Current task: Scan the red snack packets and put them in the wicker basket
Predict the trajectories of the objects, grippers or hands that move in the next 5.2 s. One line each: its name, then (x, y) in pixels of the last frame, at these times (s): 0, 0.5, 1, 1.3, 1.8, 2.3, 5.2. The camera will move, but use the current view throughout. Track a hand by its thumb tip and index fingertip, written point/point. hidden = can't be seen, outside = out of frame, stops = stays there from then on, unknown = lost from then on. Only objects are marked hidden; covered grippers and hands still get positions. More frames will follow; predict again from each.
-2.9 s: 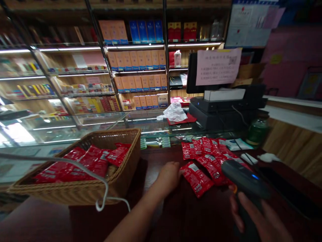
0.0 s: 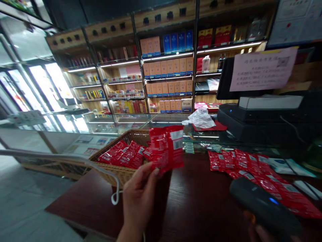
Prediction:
dark handheld barcode scanner: hidden hidden (309, 208) (319, 215) (285, 192) (266, 186) hidden
red snack packet: (167, 148) (150, 151) (150, 151) (150, 151) (150, 151) (150, 151) hidden
red snack packet: (243, 176) (243, 176) (243, 176) (243, 176) (228, 198) (227, 218) (148, 150)
left hand: (158, 171)/(158, 165) (138, 161)/(139, 155) (214, 169)/(216, 168) (239, 171)/(238, 174) (223, 187)/(217, 188) (217, 199)/(218, 199) (184, 162)/(189, 157)

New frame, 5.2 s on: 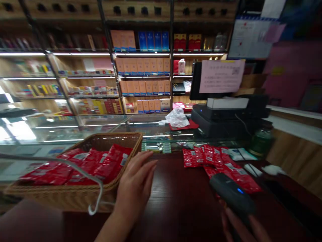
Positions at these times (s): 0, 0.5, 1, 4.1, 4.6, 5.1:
dark handheld barcode scanner: hidden hidden (243, 172) (235, 188) stops
red snack packet: (199, 156) (202, 152) (200, 175) (115, 161) stops
red snack packet: (189, 158) (189, 158) (189, 158) (189, 158) (188, 152) (196, 172)
left hand: (154, 169)/(159, 162) (210, 152)/(208, 153) (195, 178)/(190, 179) (181, 164)/(182, 163) (198, 152)/(194, 150) (187, 162)/(187, 166)

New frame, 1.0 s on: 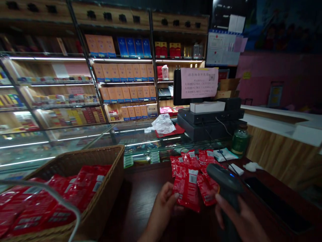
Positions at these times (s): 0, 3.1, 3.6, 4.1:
dark handheld barcode scanner: (225, 180) (221, 196) stops
red snack packet: (187, 187) (88, 187) stops
red snack packet: (176, 165) (176, 165) (176, 161) (183, 184)
left hand: (181, 193)/(176, 194) (165, 180)/(167, 178) (186, 160)/(182, 157) (174, 174)/(174, 178)
right hand: (218, 191)/(215, 201) (218, 204)/(214, 221) unknown

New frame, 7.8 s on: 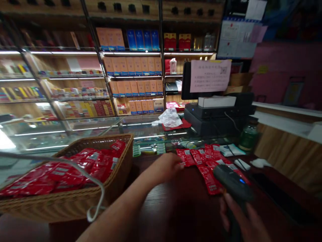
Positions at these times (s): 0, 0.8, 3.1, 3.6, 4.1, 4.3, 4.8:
dark handheld barcode scanner: (233, 183) (237, 182) hidden hidden (228, 193) (243, 195) (244, 195)
red snack packet: (209, 178) (196, 189) (99, 130) (115, 147) (119, 142) stops
red snack packet: (220, 166) (220, 166) (220, 166) (220, 166) (220, 166) (220, 166) (207, 175)
left hand: (180, 166)/(182, 166) (191, 177)/(186, 180) (93, 147)/(89, 140) (116, 143)/(112, 145) (182, 161)/(182, 159) (207, 169)/(206, 171) (202, 167)/(198, 170)
right hand: (229, 194)/(228, 213) (226, 191)/(225, 195) unknown

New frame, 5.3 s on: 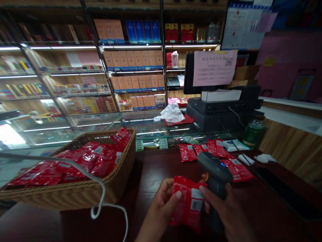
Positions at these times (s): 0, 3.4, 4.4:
dark handheld barcode scanner: (215, 169) (234, 186) (256, 189)
red snack packet: (187, 203) (112, 154) (112, 154)
red snack packet: (237, 170) (237, 170) (215, 179)
left hand: (183, 192)/(180, 192) (164, 170)/(169, 162) (209, 182)/(219, 175)
right hand: (201, 183)/(204, 177) (229, 194)/(223, 198) (241, 192)/(236, 195)

